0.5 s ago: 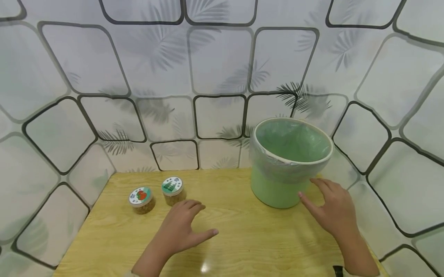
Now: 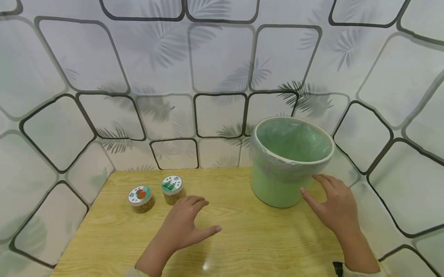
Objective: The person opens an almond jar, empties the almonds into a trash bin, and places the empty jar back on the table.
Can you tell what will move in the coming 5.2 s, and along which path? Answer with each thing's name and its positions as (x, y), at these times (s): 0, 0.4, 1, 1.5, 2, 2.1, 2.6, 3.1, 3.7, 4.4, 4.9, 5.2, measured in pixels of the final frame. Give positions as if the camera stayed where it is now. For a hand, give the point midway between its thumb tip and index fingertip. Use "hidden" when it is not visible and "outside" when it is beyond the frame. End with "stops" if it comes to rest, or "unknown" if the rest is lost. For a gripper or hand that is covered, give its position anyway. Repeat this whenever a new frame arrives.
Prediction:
left hand: (215, 215) (219, 210) (226, 207) (230, 204) (236, 201) (238, 200) (240, 199) (239, 200) (238, 200) (239, 200) (240, 198) (242, 195)
right hand: (307, 184) (308, 181) (311, 178) (312, 175) (316, 171) (317, 171) (319, 168) (319, 165) (313, 161) (309, 158) (305, 154) (305, 153)

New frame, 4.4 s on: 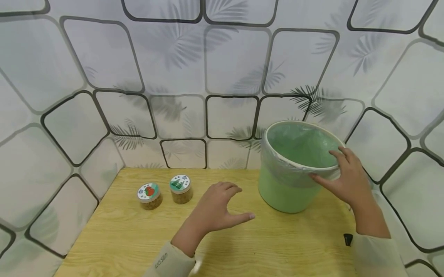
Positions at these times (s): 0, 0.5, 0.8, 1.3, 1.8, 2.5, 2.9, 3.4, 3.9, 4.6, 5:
left hand: (248, 202) (249, 201) (251, 198) (256, 187) (264, 179) (278, 163) (285, 157) (290, 150) (293, 150) (292, 150) (290, 147)

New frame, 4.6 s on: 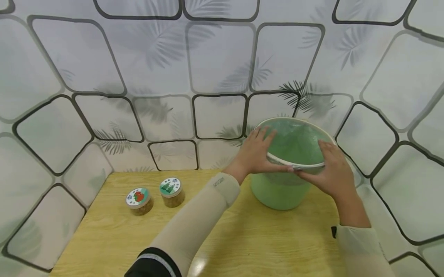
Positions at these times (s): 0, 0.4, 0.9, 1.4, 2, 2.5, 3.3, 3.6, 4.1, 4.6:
left hand: (282, 148) (280, 145) (280, 148) (278, 148) (277, 148) (271, 153) (256, 161) (252, 165) (245, 170) (241, 176)
right hand: (307, 156) (307, 157) (306, 157) (308, 156) (307, 156) (300, 160) (287, 168) (282, 170) (275, 174) (270, 179)

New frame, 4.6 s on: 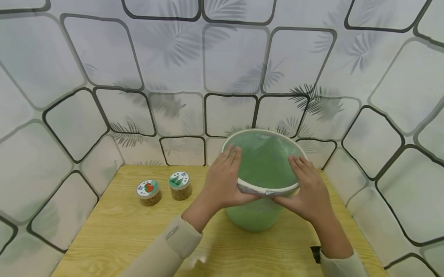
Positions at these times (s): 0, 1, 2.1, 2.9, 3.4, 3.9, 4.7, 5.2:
left hand: (250, 171) (246, 177) (233, 178) (216, 181) (206, 182) (195, 185) (187, 187) (183, 189)
right hand: (278, 176) (276, 180) (260, 190) (238, 204) (224, 213) (205, 229) (197, 231) (192, 225)

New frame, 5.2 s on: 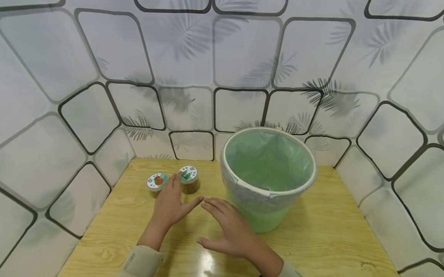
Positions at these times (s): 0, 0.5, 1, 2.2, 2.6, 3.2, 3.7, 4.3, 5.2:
left hand: (191, 183) (188, 184) (189, 181) (184, 175) (185, 173) (188, 173) stops
right hand: (199, 219) (202, 207) (198, 202) (197, 190) (195, 188) (196, 185) stops

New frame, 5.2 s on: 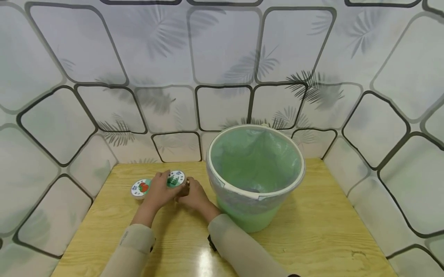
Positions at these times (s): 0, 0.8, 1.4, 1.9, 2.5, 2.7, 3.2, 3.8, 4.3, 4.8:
almond jar with green tree picture on lid: (178, 183) (177, 186) (178, 189) (180, 194) (182, 201) (183, 202) (185, 203) (186, 205) (185, 206) (181, 207)
left hand: (177, 177) (177, 179) (179, 180) (182, 184) (184, 191) (185, 192) (187, 192) (187, 194) stops
right hand: (181, 187) (178, 189) (178, 192) (177, 200) (181, 206) (182, 206) (187, 204) (187, 206) (185, 207) (182, 210)

